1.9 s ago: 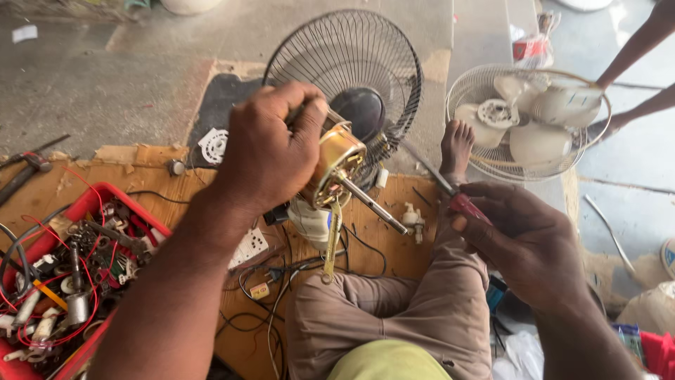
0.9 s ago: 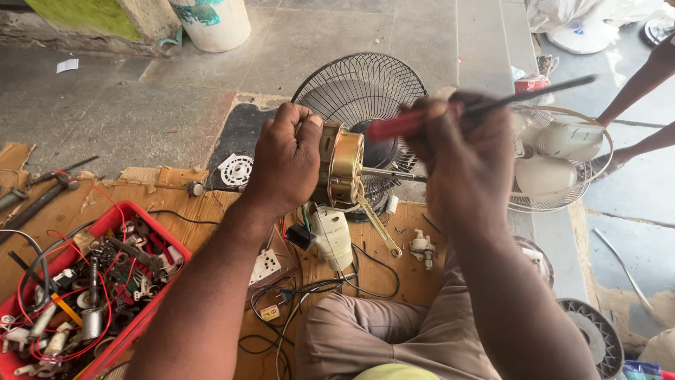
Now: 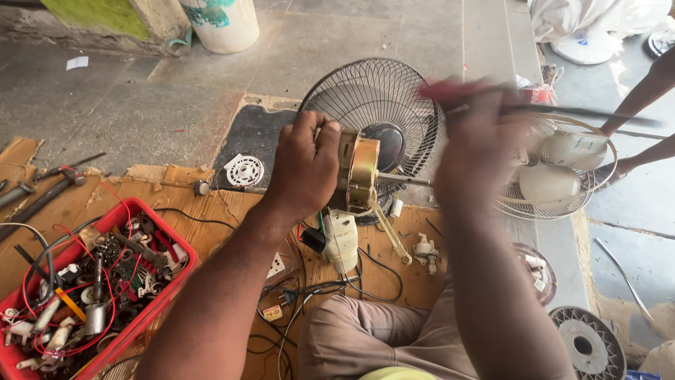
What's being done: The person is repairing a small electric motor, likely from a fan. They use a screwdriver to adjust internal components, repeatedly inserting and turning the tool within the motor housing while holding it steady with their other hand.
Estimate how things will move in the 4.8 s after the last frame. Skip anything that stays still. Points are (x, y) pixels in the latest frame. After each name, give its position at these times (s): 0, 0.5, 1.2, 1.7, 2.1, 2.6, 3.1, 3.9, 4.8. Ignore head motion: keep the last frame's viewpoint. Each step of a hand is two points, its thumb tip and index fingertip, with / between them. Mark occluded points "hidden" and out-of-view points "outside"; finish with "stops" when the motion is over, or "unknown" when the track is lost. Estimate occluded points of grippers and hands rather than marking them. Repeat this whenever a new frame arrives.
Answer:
brass-colored fan motor: (354, 171) (347, 170) (347, 171) (346, 158) (343, 151) (357, 151) (344, 147) (327, 135) (308, 139)
red-handled screwdriver: (512, 106) (507, 87) (448, 69) (478, 149) (529, 149) (494, 187) (431, 313) (445, 203) (419, 199)
left hand: (334, 119)/(331, 122) (322, 124)/(321, 135) (325, 120)/(319, 128) (342, 110)/(319, 122) (335, 107)/(308, 120) (357, 122)/(319, 125) (340, 136)/(309, 100) (334, 176)/(298, 113) (325, 175)/(268, 138)
right hand: (480, 80)/(443, 96) (485, 71)/(472, 76) (407, 83)/(402, 80) (446, 156)/(440, 142) (512, 134)/(494, 137) (503, 184)/(490, 167) (426, 319)/(421, 318) (471, 234)/(468, 205) (445, 224)/(438, 198)

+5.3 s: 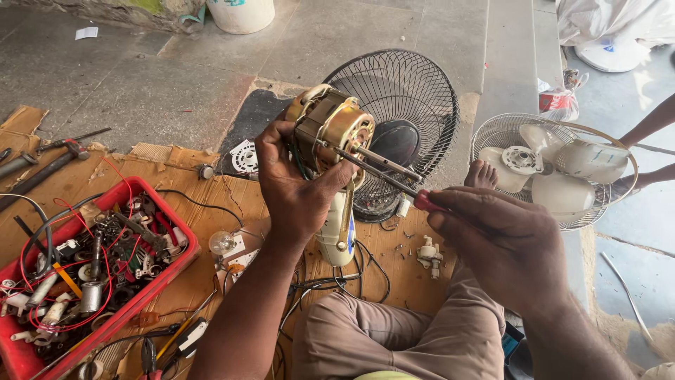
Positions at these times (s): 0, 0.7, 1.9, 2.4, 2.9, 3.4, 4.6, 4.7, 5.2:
brass-colored fan motor: (330, 130) (344, 133) (344, 123) (350, 132) (355, 126) (360, 126) (372, 118) (372, 116) (366, 122)
red-handled screwdriver: (413, 194) (426, 194) (433, 179) (435, 207) (425, 215) (432, 203) (442, 195) (444, 193) (445, 184)
left hand: (347, 164)/(300, 128) (366, 166)/(314, 135) (365, 155)/(317, 131) (368, 160)/(319, 135) (368, 163)/(329, 134) (371, 162)/(330, 134) (373, 161)/(339, 128) (356, 130)/(338, 122) (339, 109)/(328, 124)
right hand: (439, 221)/(432, 198) (438, 208)/(437, 193) (437, 196)/(450, 174) (443, 227)/(443, 221) (459, 231)/(433, 236) (484, 212)/(453, 211) (465, 207)/(456, 225) (465, 213)/(462, 202) (465, 212)/(473, 182)

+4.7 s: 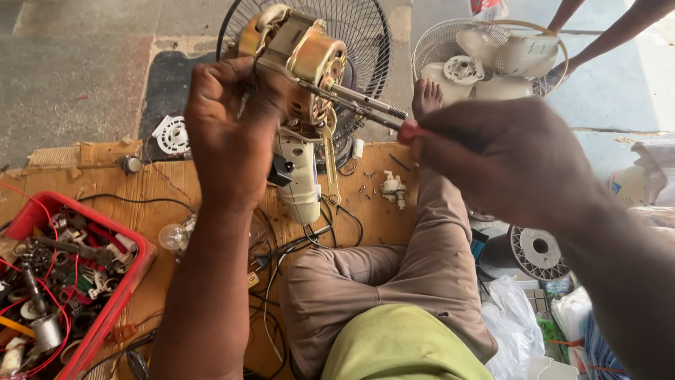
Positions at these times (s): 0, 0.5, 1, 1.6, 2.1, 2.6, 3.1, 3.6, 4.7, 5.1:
brass-colored fan motor: (294, 56) (291, 66) (289, 65) (291, 65) (294, 65) (295, 68) (290, 68) (292, 61) (288, 65) (275, 68)
red-handled screwdriver: (394, 127) (393, 116) (392, 113) (398, 110) (395, 121) (399, 115) (389, 116) (399, 105) (395, 126) (393, 126)
left hand: (280, 77)/(258, 73) (254, 57)/(247, 78) (258, 52)/(252, 72) (260, 57)/(253, 72) (264, 57)/(254, 75) (265, 57)/(258, 76) (259, 56)/(251, 77) (256, 46)/(246, 67) (260, 56)/(251, 75) (321, 119)/(238, 79)
right hand: (420, 142)/(414, 131) (420, 141)/(422, 107) (413, 136)/(431, 90) (424, 121)/(430, 90) (434, 115)/(411, 134) (427, 143)/(427, 106) (401, 127)/(408, 103) (439, 102)/(441, 108) (416, 130)/(406, 134) (419, 142)/(420, 142)

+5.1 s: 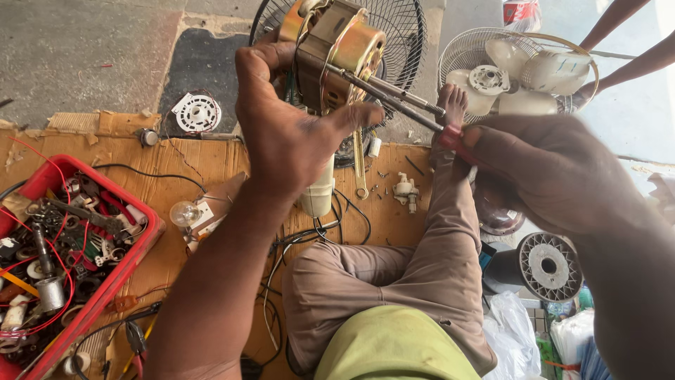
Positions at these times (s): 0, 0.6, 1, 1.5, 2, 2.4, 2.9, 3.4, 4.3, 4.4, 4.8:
brass-colored fan motor: (333, 55) (330, 53) (331, 52) (333, 57) (326, 56) (358, 61) (359, 56) (357, 52) (359, 51) (362, 47) (366, 63)
red-handled screwdriver: (437, 129) (450, 107) (452, 107) (453, 112) (437, 138) (426, 101) (379, 59) (362, 71) (373, 66) (361, 75) (383, 64)
left hand: (369, 112)/(295, 61) (362, 92)/(295, 59) (367, 92)/(296, 57) (368, 98)/(297, 62) (367, 99)/(294, 66) (387, 102)/(330, 30) (394, 104)/(333, 34) (381, 101)/(331, 33) (377, 106)/(330, 42) (388, 96)/(330, 37) (383, 126)/(340, 36)
right hand: (463, 148)/(460, 149) (466, 129)/(490, 93) (469, 124)/(484, 92) (489, 110)/(494, 85) (470, 166)/(462, 163) (399, 95)/(415, 83) (376, 87)/(387, 67) (382, 81)/(388, 51) (389, 79)/(390, 48) (397, 83)/(388, 61) (389, 94)/(399, 72)

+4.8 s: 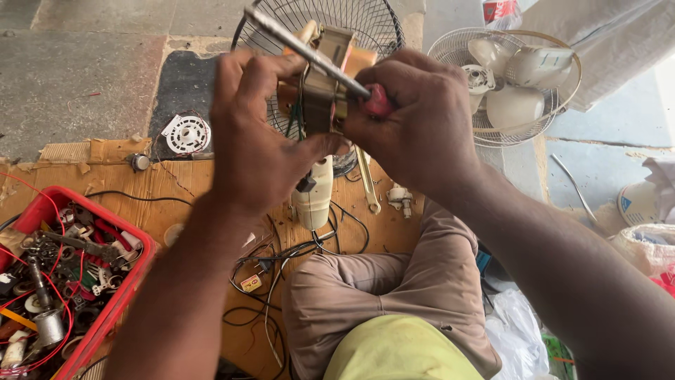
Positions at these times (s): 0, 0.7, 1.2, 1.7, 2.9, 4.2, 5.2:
brass-colored fan motor: (327, 79) (355, 88) (359, 93) (362, 97) (358, 101) (338, 104) (322, 116)
red-handled screwdriver: (343, 79) (377, 96) (397, 92) (391, 113) (396, 99) (471, 153) (444, 158)
left hand: (352, 138)/(298, 55) (356, 134)/(358, 31) (351, 153)/(365, 38) (354, 157)/(371, 46) (354, 161)/(370, 45) (350, 140)/(357, 116) (338, 154)/(337, 141)
right hand: (353, 108)/(360, 85) (403, 88)/(397, 83) (404, 99)/(405, 88) (417, 101)/(406, 99) (406, 120)/(405, 95) (509, 173)/(497, 150) (482, 173)/(471, 146)

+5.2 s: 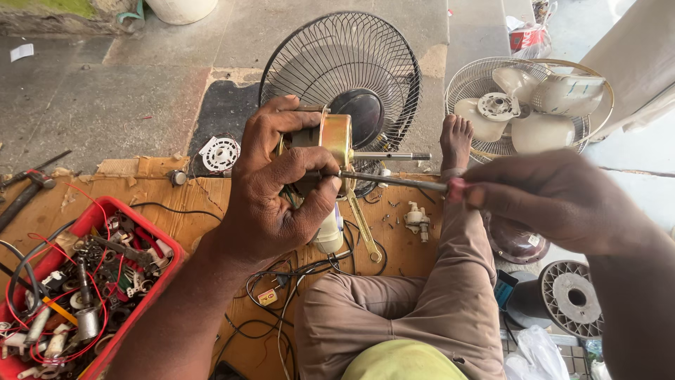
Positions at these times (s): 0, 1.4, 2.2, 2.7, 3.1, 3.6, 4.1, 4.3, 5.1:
red-handled screwdriver: (441, 187) (450, 186) (449, 177) (452, 182) (459, 191) (455, 187) (451, 175) (449, 178) (449, 169)
left hand: (333, 182)/(331, 170) (337, 187)/(330, 172) stops
right hand: (477, 203)/(469, 176) (479, 193)/(472, 175) (481, 189)/(477, 161) (495, 170)/(481, 156) (498, 188)/(492, 159) (493, 183)/(484, 151) (491, 173)/(480, 154) (478, 165)/(476, 152) (495, 182)/(477, 167)

